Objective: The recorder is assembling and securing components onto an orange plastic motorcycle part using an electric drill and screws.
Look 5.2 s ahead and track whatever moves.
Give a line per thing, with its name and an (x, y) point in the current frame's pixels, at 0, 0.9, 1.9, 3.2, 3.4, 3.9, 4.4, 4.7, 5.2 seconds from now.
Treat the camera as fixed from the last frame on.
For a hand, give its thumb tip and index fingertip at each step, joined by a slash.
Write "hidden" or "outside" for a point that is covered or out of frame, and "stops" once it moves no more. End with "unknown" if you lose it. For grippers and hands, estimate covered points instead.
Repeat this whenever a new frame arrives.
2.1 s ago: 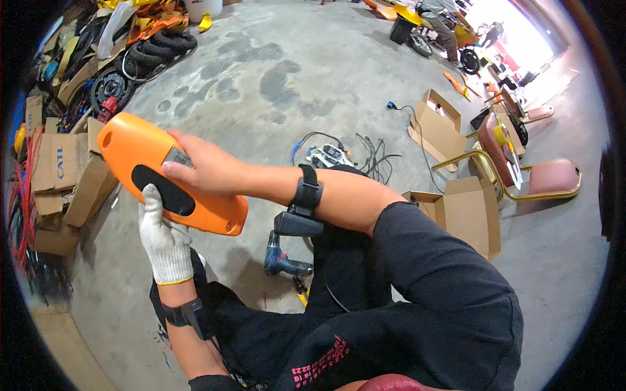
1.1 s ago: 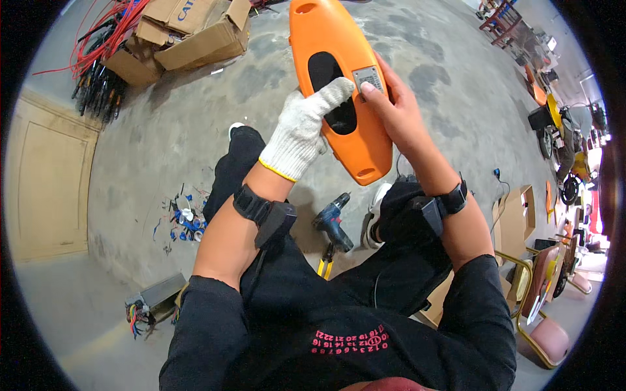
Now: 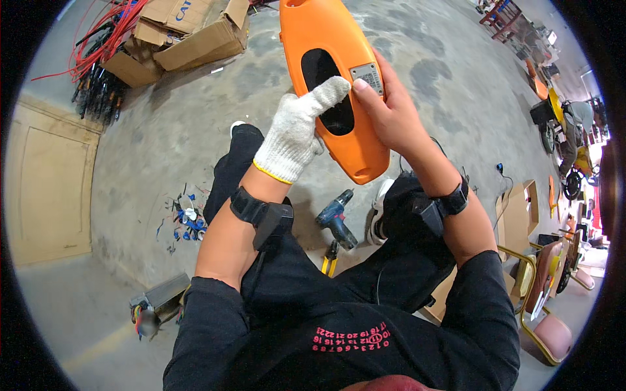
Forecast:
orange plastic motorcycle cover: (335, 86) (325, 87) (221, 86) (234, 87) (228, 94) (234, 96) (235, 83) (252, 86) (301, 174)
small metal screw: hidden hidden hidden hidden hidden hidden hidden (362, 120) (377, 163)
left hand: (338, 81)/(347, 77) (319, 82)/(329, 69) (192, 66)/(201, 59) (194, 70)/(204, 63) (186, 77)/(198, 66) (184, 77)/(207, 60) (193, 64)/(208, 53) (225, 72)/(234, 58) (275, 166)/(292, 146)
right hand: (356, 80)/(362, 49) (341, 79)/(347, 51) (331, 152)/(336, 152) (329, 123)/(327, 125) (303, 143)/(307, 145) (300, 143)/(303, 147) (325, 133)/(326, 139) (363, 117)/(360, 123) (377, 163)/(373, 165)

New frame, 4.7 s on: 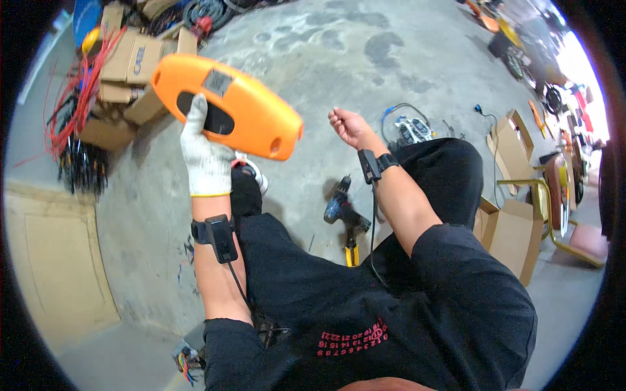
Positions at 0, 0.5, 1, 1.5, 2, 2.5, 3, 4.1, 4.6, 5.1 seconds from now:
orange plastic motorcycle cover: (227, 104) (295, 163) (348, 198) (332, 184) (325, 185) (329, 190) (326, 189) (327, 191) stops
small metal screw: (335, 109) (362, 143) (402, 140) (391, 140) (361, 158) (363, 160) (358, 159) (357, 163) (354, 167) (353, 169)
left hand: (200, 98)/(204, 85) (269, 161)/(279, 141) (334, 193)/(346, 178) (323, 176)/(329, 169) (318, 180)/(319, 171) (322, 184)/(323, 175) (319, 184)/(320, 176) (323, 185)/(325, 178) (324, 186)/(324, 179) (331, 187)/(334, 177)
right hand: (334, 106)/(333, 111) (362, 142)/(359, 145) (401, 137)/(397, 143) (396, 142)/(390, 143) (364, 157)/(360, 162) (367, 158)/(365, 165) (361, 158)/(360, 165) (361, 161)/(361, 169) (357, 168)/(355, 171) (357, 171)/(355, 173)

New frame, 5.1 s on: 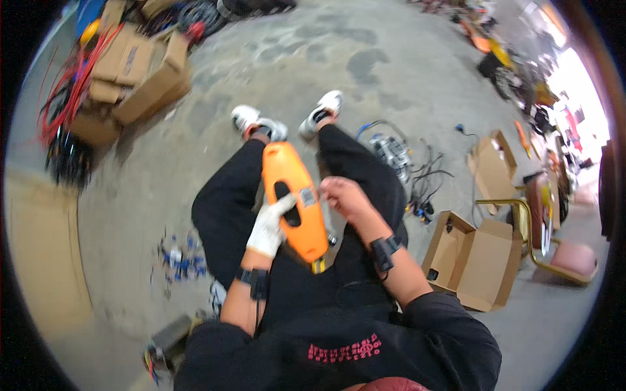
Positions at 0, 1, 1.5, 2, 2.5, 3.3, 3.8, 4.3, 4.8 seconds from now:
right hand: (324, 184)/(321, 186) (320, 185)/(317, 187) (319, 187)/(319, 188) (317, 189)/(321, 187) (338, 179)/(332, 175) (327, 182)/(322, 185) (321, 190)/(319, 193) (315, 197)/(316, 196) (310, 200)/(313, 199)

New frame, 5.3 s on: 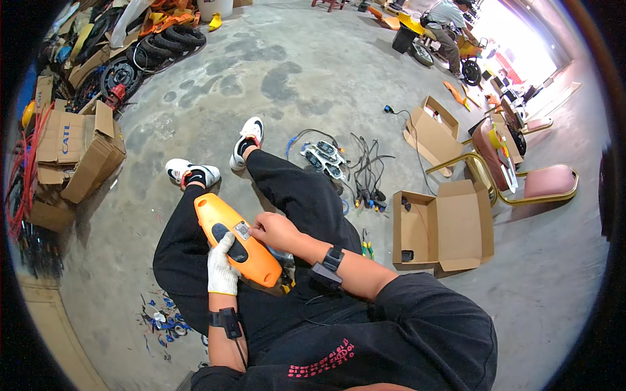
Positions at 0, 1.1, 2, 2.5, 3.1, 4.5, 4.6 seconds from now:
right hand: (251, 232)/(259, 229) (252, 235)/(258, 230) (252, 234)/(258, 231) (252, 235)/(258, 230) (259, 236)/(261, 232) (259, 210)/(255, 217) (259, 209)/(256, 215)

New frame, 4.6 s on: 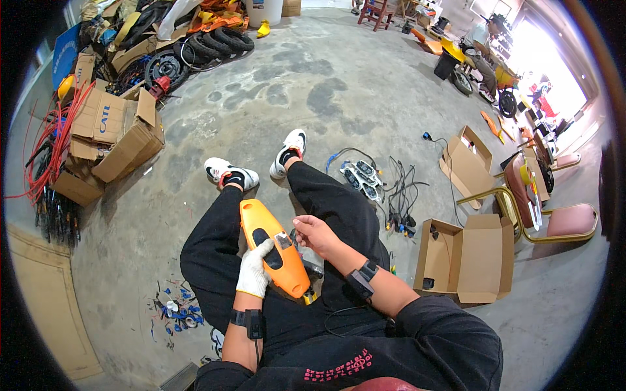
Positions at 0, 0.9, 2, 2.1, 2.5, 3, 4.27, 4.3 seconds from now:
right hand: (297, 219)/(293, 224) (290, 226)/(288, 230) (284, 235)/(286, 232) (283, 236)/(285, 232) (283, 237)/(284, 234) (284, 237)/(283, 232) (283, 239)/(287, 237) (284, 239)/(288, 237)

